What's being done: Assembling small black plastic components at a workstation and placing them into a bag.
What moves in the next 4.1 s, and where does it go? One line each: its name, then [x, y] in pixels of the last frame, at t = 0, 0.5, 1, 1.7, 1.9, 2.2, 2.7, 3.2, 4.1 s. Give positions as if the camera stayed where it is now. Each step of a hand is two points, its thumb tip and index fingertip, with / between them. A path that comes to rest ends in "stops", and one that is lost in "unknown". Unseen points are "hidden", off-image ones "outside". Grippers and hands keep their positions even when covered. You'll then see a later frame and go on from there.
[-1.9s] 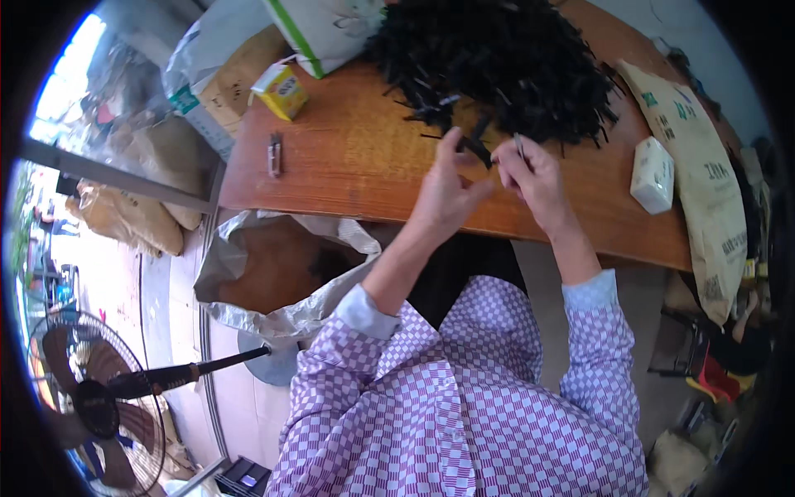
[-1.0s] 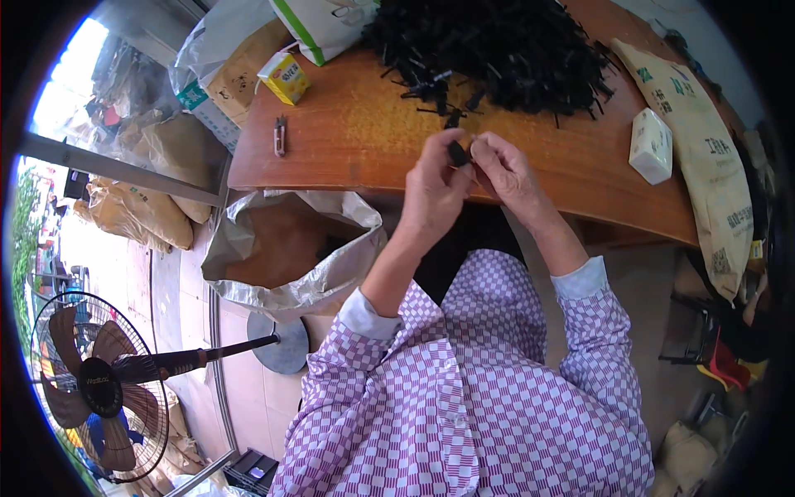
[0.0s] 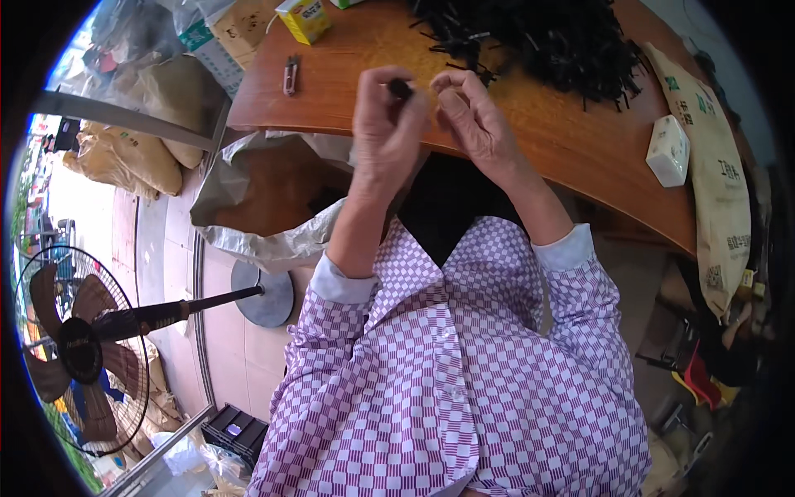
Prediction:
slim metal blade tool: hidden [458, 93] [449, 102] [437, 114] [457, 102] [479, 88] [518, 67] [507, 79] [473, 110]
small black plastic component: [399, 89] [437, 121] [444, 111] [435, 112] [349, 144] hidden hidden hidden hidden
small black plastic component: [487, 81] [487, 81] [487, 81] [487, 81] [487, 81] [489, 81] [493, 82] [485, 104] [465, 102]
left hand: [418, 97]/[409, 79] [427, 110]/[443, 89] [445, 123]/[450, 94] [429, 123]/[437, 97] [355, 157]/[359, 132] [323, 177]/[317, 145] [483, 109]/[500, 51] [466, 121]/[492, 84] [475, 122]/[464, 97]
right hand: [440, 95]/[431, 97] [454, 96]/[439, 99] [461, 103]/[449, 105] [440, 117]/[424, 117] [449, 124]/[440, 110] [497, 99]/[479, 86] [505, 72]/[492, 73] [499, 85]/[489, 87] [480, 115]/[474, 118]

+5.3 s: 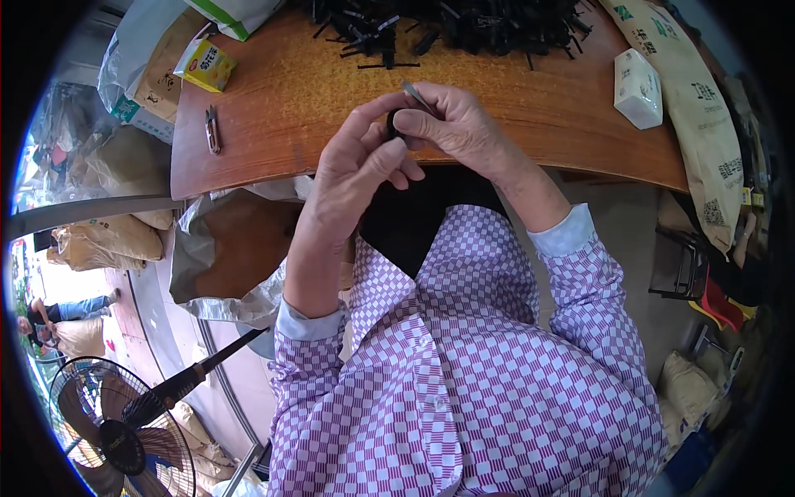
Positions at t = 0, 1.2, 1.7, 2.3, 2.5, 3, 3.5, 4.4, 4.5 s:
slim metal blade tool: [417, 97] hidden [440, 93] [413, 125] [406, 127] [401, 123] [412, 119] [432, 113] hidden
small black plastic component: [394, 125] [260, 220] hidden hidden hidden hidden hidden hidden hidden
small black plastic component: [389, 55] [389, 55] [394, 84] [388, 124] [394, 125] [389, 120] [370, 95] [411, 133] [403, 127]
left hand: [402, 139]/[406, 100] [266, 226]/[255, 205] [387, 126]/[367, 99] [407, 133]/[389, 109] [410, 138]/[393, 113] [404, 135]/[388, 112] [374, 106]/[365, 87] [418, 150]/[414, 111] [407, 143]/[403, 107]
right hand: [399, 115]/[389, 119] [399, 88]/[407, 73] [422, 107]/[428, 106] [421, 126]/[416, 124] [412, 130]/[407, 132] [406, 131]/[407, 133] [419, 103]/[412, 101] [411, 132]/[407, 124] [423, 119]/[403, 125]

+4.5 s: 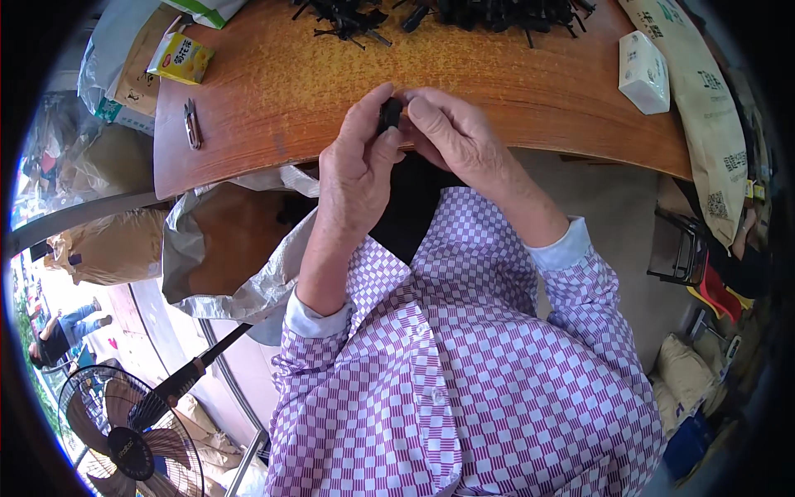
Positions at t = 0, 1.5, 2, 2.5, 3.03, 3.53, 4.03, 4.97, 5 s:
slim metal blade tool: hidden [453, 22] [414, 114] [414, 115] [396, 114] [396, 104] [441, 95] [399, 115] [397, 114]
small black plastic component: [415, 17] [399, 36] [396, 112] [393, 119] [390, 107] [392, 104] [369, 107] [385, 113] [382, 112]
left hand: [396, 129]/[391, 90] [296, 178]/[270, 144] [410, 137]/[387, 85] [407, 137]/[397, 93] [392, 126]/[387, 89] [388, 117]/[386, 77] [359, 107]/[362, 81] [400, 126]/[393, 103] [398, 126]/[392, 103]
right hand: [413, 104]/[392, 110] [435, 34]/[428, 42] [403, 125]/[414, 131] [424, 112]/[406, 121] [403, 111]/[384, 106] [407, 104]/[385, 107] [420, 107]/[407, 105] [405, 117]/[399, 127] [403, 118]/[397, 125]

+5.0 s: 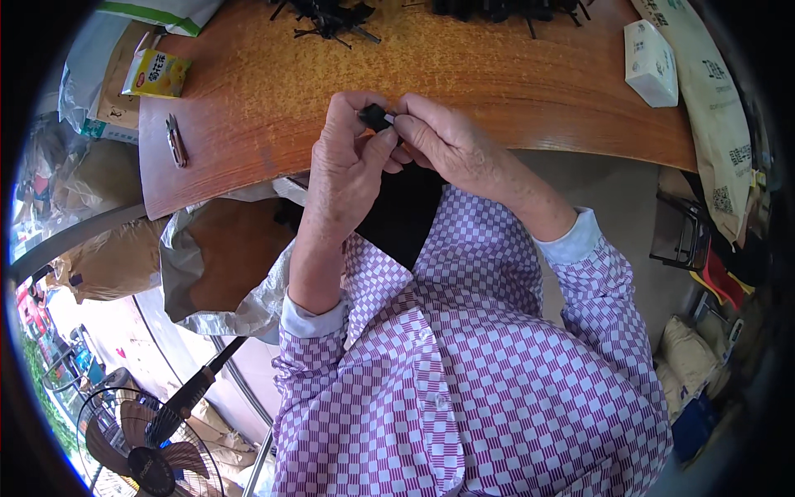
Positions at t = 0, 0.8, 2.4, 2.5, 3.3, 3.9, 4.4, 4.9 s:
slim metal blade tool: [390, 119] [406, 36] [382, 108] [381, 105] [447, 98] [372, 119] [320, 132] [370, 24]
small black plastic component: [374, 118] [364, 154] hidden hidden hidden hidden hidden hidden
small black plastic component: hidden [363, 26] [367, 112] [361, 110] [418, 132] [367, 116] [316, 131] [235, 231]
left hand: [392, 131]/[383, 107] [346, 111]/[358, 102] [379, 118]/[361, 95] [377, 115]/[356, 92] [416, 137]/[421, 96] [368, 137]/[359, 99] [317, 147]/[306, 113] [241, 234]/[229, 215]
right hand: [396, 124]/[390, 130] [385, 42]/[400, 38] [390, 113]/[387, 109] [393, 110]/[390, 107] [428, 118]/[404, 110] [381, 117]/[358, 115] [321, 129]/[306, 124] [368, 38]/[392, 37]

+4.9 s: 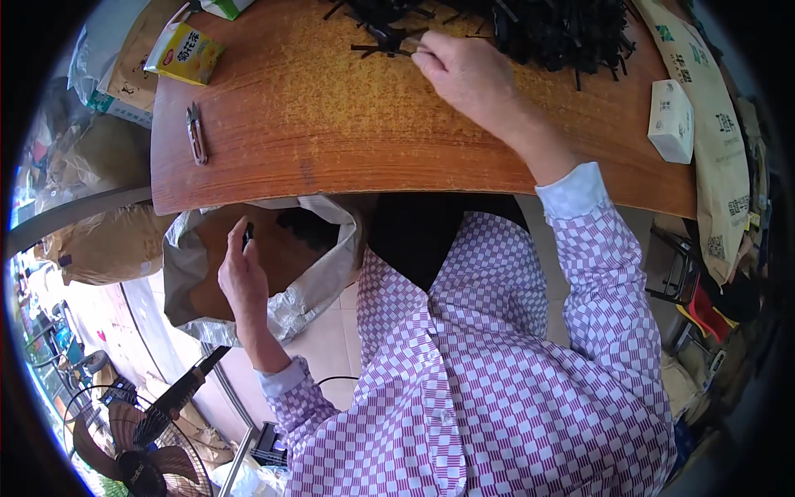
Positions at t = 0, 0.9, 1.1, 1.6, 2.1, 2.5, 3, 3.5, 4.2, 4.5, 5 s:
slim metal blade tool: [416, 43] [447, 123] [455, 148] [421, 141] [484, 122] [504, 132] [449, 143] [406, 140] [449, 78] [467, 54] [483, 139]
small black plastic component: [390, 41] [461, 145] [457, 149] [421, 151] [436, 140] [507, 181] [454, 150] [407, 142] [365, 194] hidden hidden
small black plastic component: hidden [426, 56] [426, 56] [426, 56] [426, 56] [426, 56] [426, 56] [426, 56] [424, 64] [436, 91] [459, 189]
left hand: [252, 240]/[241, 218] [440, 139]/[426, 113] [446, 154]/[432, 122] [415, 154]/[408, 128] [412, 128]/[413, 93] [471, 171]/[486, 128] [428, 156]/[430, 115] [400, 151]/[403, 113] [353, 151]/[370, 154] [390, 160]/[386, 130] [453, 213]/[432, 154]
right hand: [413, 57]/[434, 60] [480, 153]/[472, 149] [466, 157]/[457, 154] [427, 152]/[418, 145] [468, 135]/[455, 117] [493, 152]/[463, 138] [464, 147]/[431, 141] [417, 142]/[387, 130] [436, 71]/[431, 54] [441, 74]/[431, 69] [471, 150]/[452, 167]

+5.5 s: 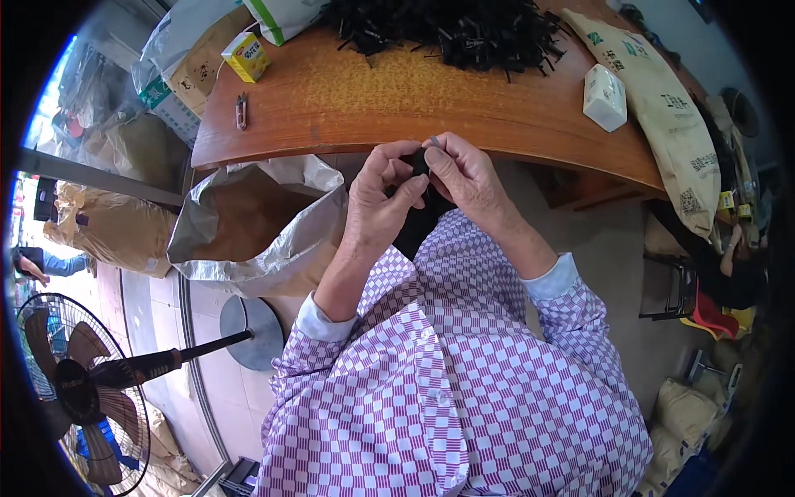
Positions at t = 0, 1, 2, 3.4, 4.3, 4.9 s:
slim metal blade tool: [435, 143] [391, 169] [404, 154] [353, 186] [506, 38] hidden
small black plastic component: [419, 163] [382, 175] [383, 180] [341, 191] hidden hidden
left hand: [426, 181]/[417, 149] [387, 180]/[387, 152] [384, 184]/[384, 153] [353, 197]/[341, 180] [312, 207]/[303, 185] [365, 126]/[378, 120]
right hand: [433, 148]/[420, 158] [398, 170]/[382, 167] [396, 169]/[393, 179] [356, 191]/[353, 189] [491, 42]/[506, 42] [418, 111]/[406, 96]

